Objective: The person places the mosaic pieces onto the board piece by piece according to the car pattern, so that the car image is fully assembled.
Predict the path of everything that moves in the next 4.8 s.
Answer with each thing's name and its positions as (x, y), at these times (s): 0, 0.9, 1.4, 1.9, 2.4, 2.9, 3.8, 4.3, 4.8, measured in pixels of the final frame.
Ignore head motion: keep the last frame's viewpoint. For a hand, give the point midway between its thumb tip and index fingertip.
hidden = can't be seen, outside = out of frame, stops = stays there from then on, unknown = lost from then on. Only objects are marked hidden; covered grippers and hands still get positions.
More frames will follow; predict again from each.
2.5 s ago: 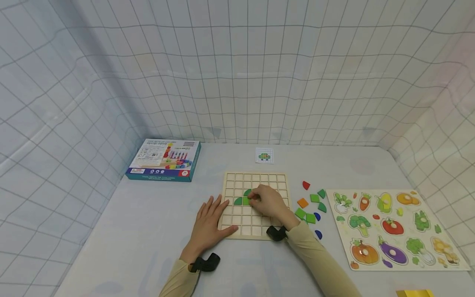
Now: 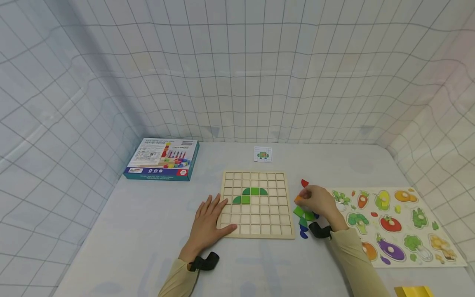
orange square tile: (298, 200) (286, 195) (260, 198) (254, 200) stops
right hand: (291, 199) (276, 197) (252, 200) (246, 199) (248, 198) (248, 198) (259, 198) (289, 186) (298, 183)

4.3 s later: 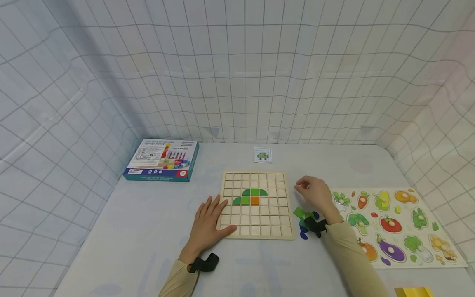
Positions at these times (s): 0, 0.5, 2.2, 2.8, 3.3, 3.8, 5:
red quarter-circle tile: (304, 184) (305, 184) (300, 184) (285, 189) (267, 198) (264, 200) (264, 200)
right hand: (289, 186) (298, 184) (291, 184) (276, 189) (261, 198) (256, 199) (256, 201)

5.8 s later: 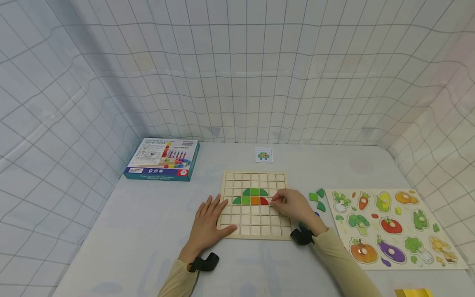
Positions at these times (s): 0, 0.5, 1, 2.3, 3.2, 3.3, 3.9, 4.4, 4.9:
dark green quarter-circle tile: (321, 193) (321, 193) (321, 193) (318, 190) (316, 189) (315, 189) (293, 195) (276, 201) (272, 201)
right hand: (264, 203) (290, 195) (311, 191) (309, 190) (308, 190) (307, 190) (285, 198) (269, 203) (266, 201)

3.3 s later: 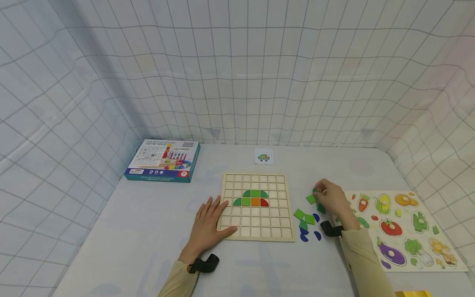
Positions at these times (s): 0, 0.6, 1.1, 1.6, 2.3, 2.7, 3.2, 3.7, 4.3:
dark green quarter-circle tile: (315, 191) (293, 197) (276, 203) stops
right hand: (307, 191) (285, 199) (270, 204) (266, 203) (267, 202) (268, 203) (268, 204) (280, 201) (308, 200)

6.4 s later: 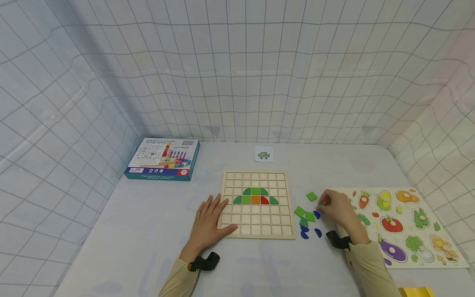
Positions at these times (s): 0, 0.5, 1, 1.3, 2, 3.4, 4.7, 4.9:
dark green quarter-circle tile: (321, 205) (314, 200) (297, 200) (281, 203) (249, 207) (237, 208) stops
right hand: (311, 205) (304, 201) (286, 201) (272, 204) (243, 208) (230, 206) (245, 203) (259, 197)

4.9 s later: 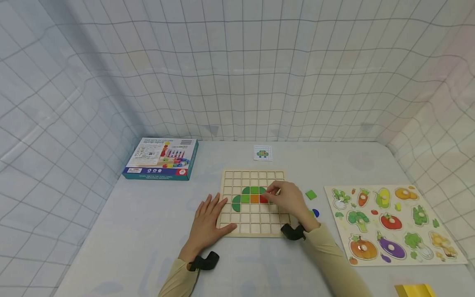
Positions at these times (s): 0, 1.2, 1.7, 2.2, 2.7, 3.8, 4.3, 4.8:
light green square tile: (311, 195) (310, 195) (310, 194) (310, 195) (306, 195) (275, 200) (250, 206) (245, 207)
right hand: (258, 196) (302, 196) (302, 196) (303, 197) (298, 196) (265, 204) (244, 206) (239, 207)

